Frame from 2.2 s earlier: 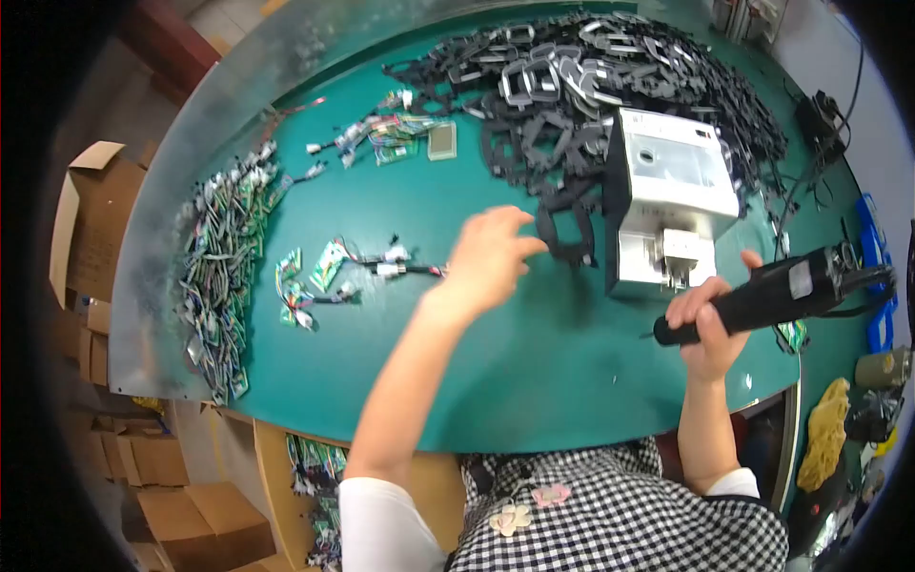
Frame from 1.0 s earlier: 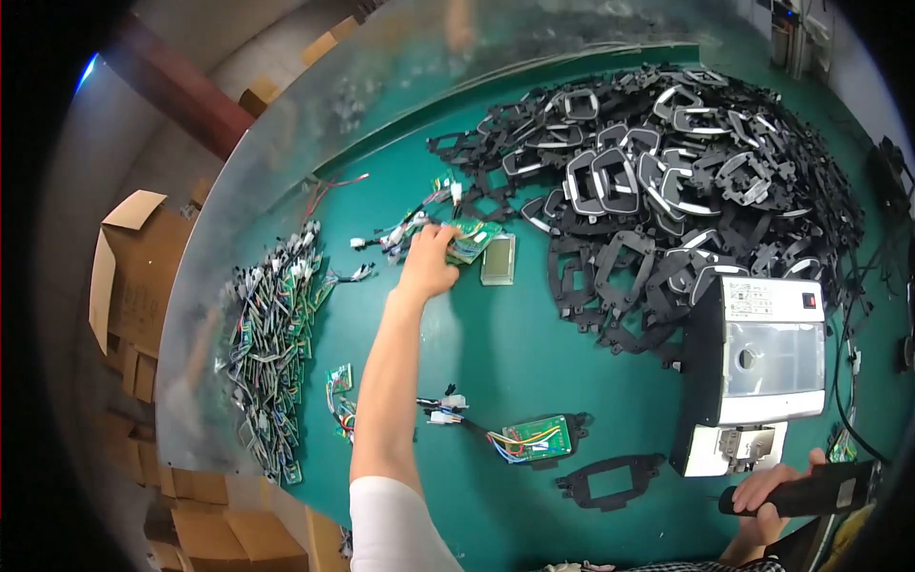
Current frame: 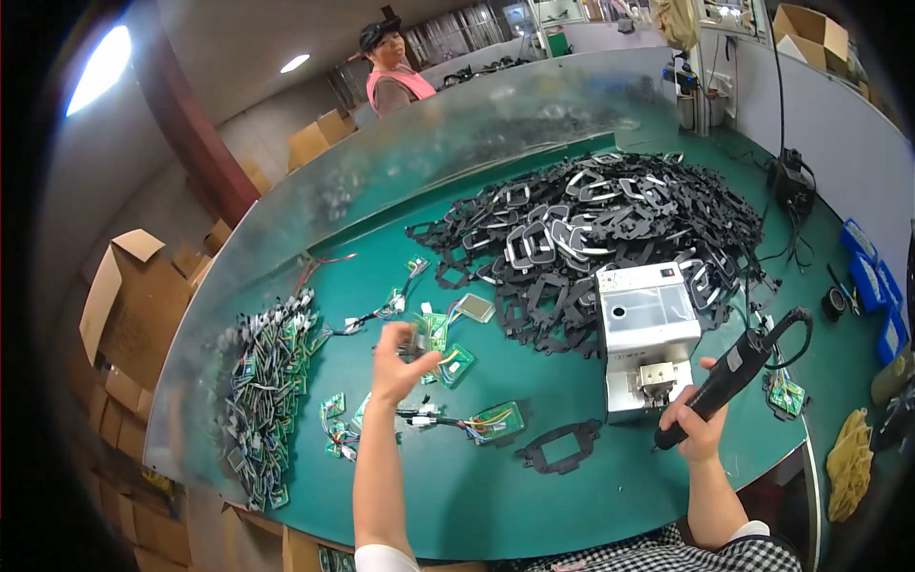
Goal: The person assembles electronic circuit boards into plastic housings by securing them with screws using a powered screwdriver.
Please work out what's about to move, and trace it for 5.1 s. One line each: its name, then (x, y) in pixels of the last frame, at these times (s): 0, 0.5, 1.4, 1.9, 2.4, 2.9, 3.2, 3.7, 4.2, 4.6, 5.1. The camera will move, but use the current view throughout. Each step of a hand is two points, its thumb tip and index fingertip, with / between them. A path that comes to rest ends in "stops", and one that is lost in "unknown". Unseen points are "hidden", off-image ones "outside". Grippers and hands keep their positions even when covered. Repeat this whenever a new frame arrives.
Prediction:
black electric screwdriver: (719, 386) (723, 367) (720, 312) (711, 384) (715, 376) (722, 378) (716, 374) (718, 377) (730, 368) (702, 395) (674, 393)
black plastic housing frame: (560, 448) (560, 448) (587, 452) (592, 461) (591, 455) (598, 458) (601, 455) (598, 469) (578, 458) (587, 464) (589, 462)
green circuit board with wires: (427, 336) (494, 404) (587, 454) (592, 466) (591, 461) (596, 466) (600, 464) (596, 478) (543, 441) (585, 467) (589, 465)
left hand: (439, 358)/(417, 333) (492, 429)/(472, 388) (580, 480)/(577, 442) (585, 485)/(586, 453) (585, 478)/(588, 445) (583, 488)/(591, 458) (587, 483)/(594, 458) (583, 498)/(594, 465) (541, 471)/(528, 434) (578, 490)/(572, 455) (582, 489)/(574, 454)
right hand: (680, 410)/(701, 359) (685, 387)/(706, 334) (655, 358)/(685, 286) (663, 405)/(695, 345) (674, 395)/(702, 339) (682, 394)/(708, 344) (682, 391)/(712, 342) (684, 392)/(713, 341) (692, 381)/(724, 315) (637, 421)/(684, 345) (607, 417)/(642, 353)

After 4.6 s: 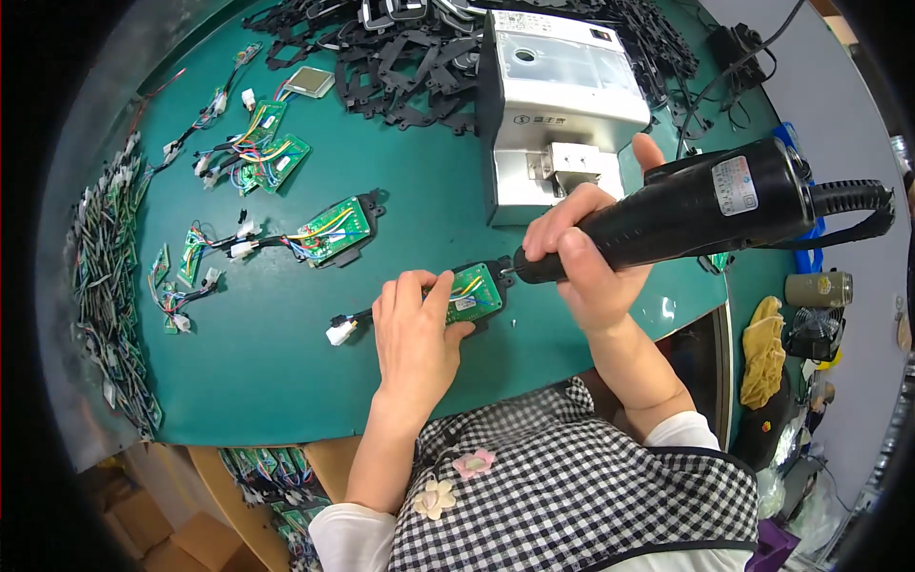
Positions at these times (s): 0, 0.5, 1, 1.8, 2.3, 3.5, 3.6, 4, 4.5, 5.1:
black electric screwdriver: (672, 214) (622, 200) (773, 160) (639, 206) (603, 418) (529, 178) (512, 174) (481, 208) (711, 128) (555, 253)
black plastic housing frame: (470, 293) (472, 290) (479, 289) (483, 285) (482, 284) (467, 300) (465, 301) (469, 293) (475, 285) (473, 273)
green circuit board with wires: (466, 295) (472, 293) (474, 289) (483, 286) (478, 282) (469, 291) (466, 292) (468, 288) (471, 283) (473, 270)
left hand: (459, 329)/(446, 278) (464, 326)/(448, 276) (464, 320)/(454, 274) (466, 320)/(463, 273) (461, 317)/(458, 271) (457, 309)/(455, 303) (456, 310)/(454, 303) (458, 316)/(452, 299) (445, 300)/(442, 289) (453, 296)/(454, 289)
right hand: (565, 235)/(640, 134) (504, 224)/(566, 129) (683, 129)/(762, 66) (527, 255)/(580, 153) (508, 374)/(553, 352) (412, 239)/(478, 113) (404, 244)/(464, 119) (402, 271)/(400, 226) (609, 148)/(664, 66) (449, 295)/(487, 186)

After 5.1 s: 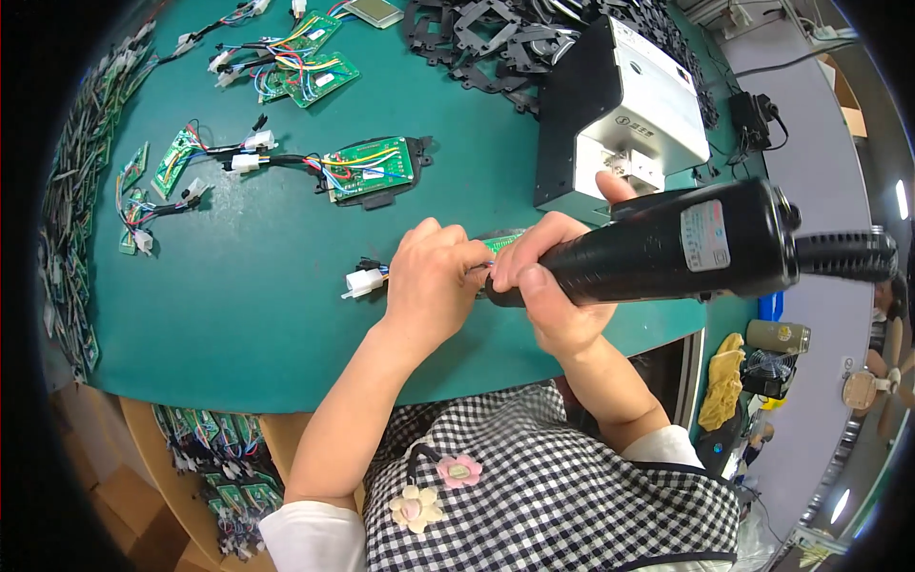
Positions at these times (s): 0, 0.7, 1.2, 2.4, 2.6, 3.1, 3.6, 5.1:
black electric screwdriver: (650, 250) (706, 273) (692, 239) (694, 231) (701, 235) (719, 238) (741, 307) (718, 258)
black plastic housing frame: (497, 255) (491, 253) (440, 189) (378, 152) (376, 153) (371, 154) stops
green circuit board with wires: (496, 252) (488, 250) (433, 188) (360, 151) stops
black plastic housing frame: hidden hidden hidden (448, 82) (458, 84) (478, 162) (473, 261) (473, 261)
left hand: (476, 274)/(481, 266) (462, 252)/(463, 246) (405, 128)/(422, 100) (360, 199)/(364, 126) (450, 135)/(426, 72) (466, 210)/(451, 131) (527, 358)/(527, 349) (335, 110)/(316, 56)
right hand: (529, 268)/(593, 172) (591, 307)/(654, 178) (626, 246)/(661, 180) (641, 229)/(672, 179) (651, 232)/(678, 186) (686, 236)/(703, 191) (721, 303)/(749, 247) (745, 260)/(752, 189)

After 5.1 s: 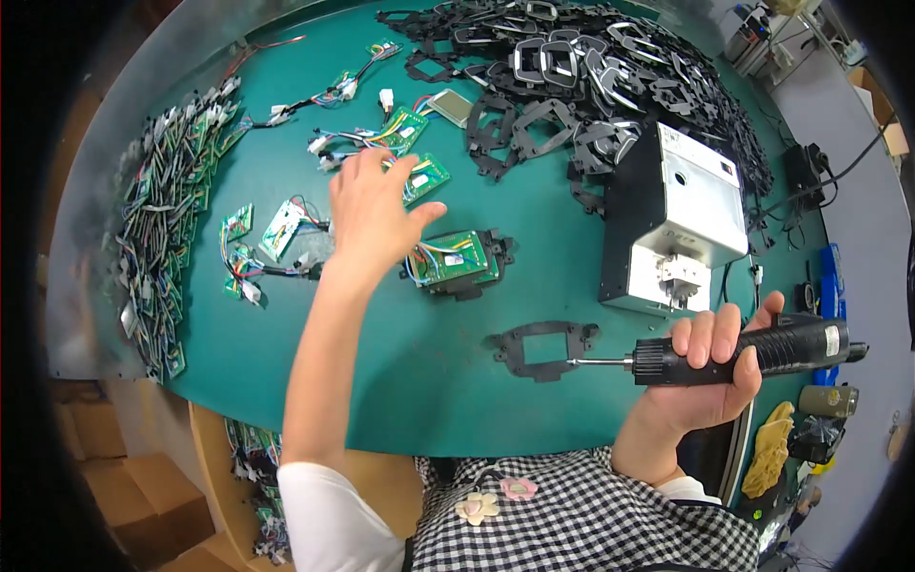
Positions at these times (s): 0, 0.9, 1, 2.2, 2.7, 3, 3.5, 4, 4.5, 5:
black electric screwdriver: (736, 353) (733, 326) (729, 323) (762, 349) (695, 341) (787, 353) (779, 332) (723, 367) (812, 311) (712, 320)
black plastic housing frame: (543, 349) (553, 346) (555, 346) (567, 347) (569, 349) (572, 349) (572, 346) (575, 347) (575, 348) (563, 349)
green circuit board with wires: (419, 179) (544, 344) (545, 345) (560, 342) stops
left hand: (430, 214)/(409, 164) (524, 374)/(532, 330) (525, 374)/(533, 330) (538, 370)/(547, 329) (543, 378)/(551, 337) (542, 376)/(551, 335) (540, 373)/(551, 330) (544, 373)/(556, 331) (541, 371)/(560, 332) (545, 371)/(556, 353)
right hand: (755, 357)/(774, 286) (669, 325)/(734, 258) (664, 322)/(729, 255) (707, 344)/(769, 280) (600, 374)/(638, 296) (752, 348)/(812, 284) (722, 325)/(774, 265) (633, 368)/(707, 302) (765, 283)/(823, 248) (638, 326)/(721, 246)

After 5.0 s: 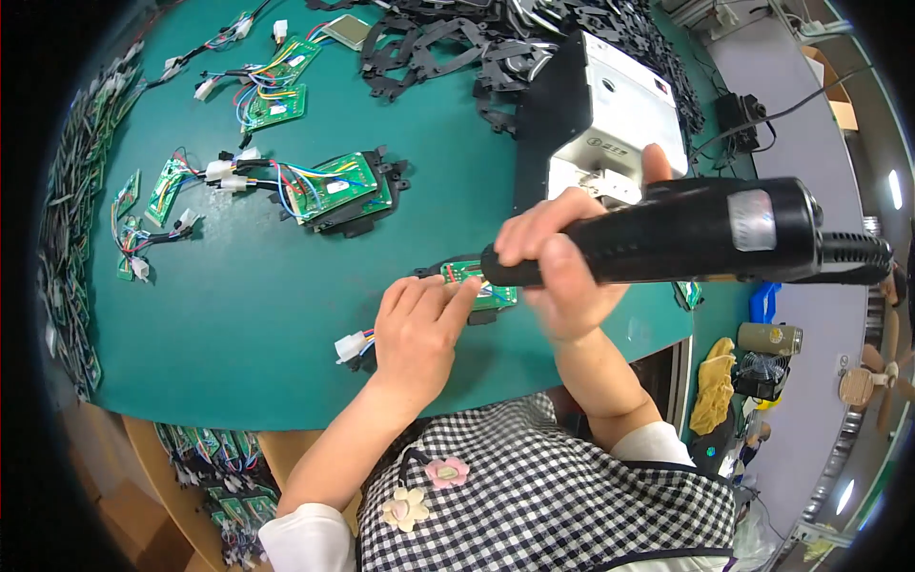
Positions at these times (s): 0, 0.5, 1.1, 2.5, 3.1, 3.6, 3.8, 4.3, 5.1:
black electric screwdriver: (661, 236) (525, 155) (762, 217) (715, 251) (684, 245) (640, 245) (607, 236) (651, 275) (701, 340)
black plastic housing frame: (473, 286) (478, 300) (488, 286) (480, 285) (482, 283) (478, 281) (468, 278) (478, 292) (498, 302)
green circuit board with wires: (473, 286) (481, 299) (486, 285) (476, 284) (480, 280) (478, 278) (467, 277) (480, 291) (502, 303)
left hand: (456, 313)/(466, 290) (457, 317)/(471, 293) (446, 317)/(465, 283) (434, 295)/(435, 269) (418, 281)/(419, 278) (423, 276)/(424, 272) (412, 263)/(410, 259) (384, 270)/(370, 261) (475, 314)/(479, 320)
right hand: (565, 242)/(663, 153) (437, 240)/(445, 148) (684, 195)/(751, 151) (678, 250)/(723, 163) (630, 246)/(660, 190) (579, 248)/(625, 214) (539, 253)/(585, 221) (605, 280)/(642, 228) (674, 348)/(694, 279)

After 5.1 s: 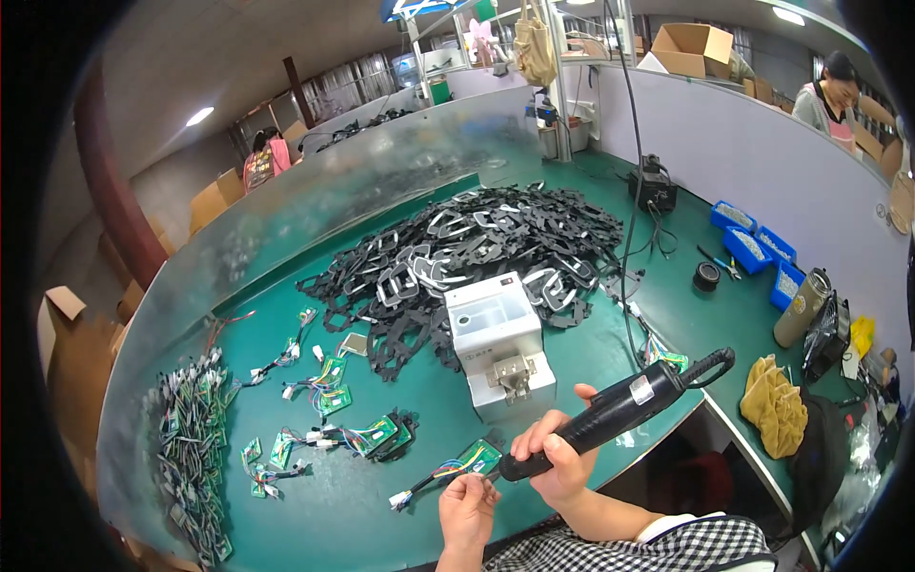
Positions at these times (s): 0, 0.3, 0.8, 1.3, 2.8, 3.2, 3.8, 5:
black electric screwdriver: (600, 418) (591, 424) (551, 405) (484, 420) (566, 387) (577, 379) (589, 387) (558, 434)
black plastic housing frame: (478, 462) (478, 462) (478, 453) (470, 459) (388, 426) stops
green circuit board with wires: (475, 460) (475, 460) (474, 454) (464, 459) (382, 424) stops
black plastic housing frame: (410, 337) (410, 337) (410, 337) (410, 337) (407, 333) (415, 366) (458, 459) (458, 459)
left hand: (471, 477)/(480, 481) (490, 489)/(498, 498) (494, 479)/(471, 447) (482, 486)/(460, 453) (416, 359)/(405, 344) (413, 381)/(408, 373) (517, 490)/(516, 482) (469, 472)/(486, 480)
right hand: (550, 439)/(574, 384) (543, 450)/(564, 394) (495, 433)/(534, 361) (442, 459)/(455, 386) (526, 419)/(542, 370) (538, 407)/(558, 361) (540, 413)/(565, 361) (527, 440)/(568, 374)

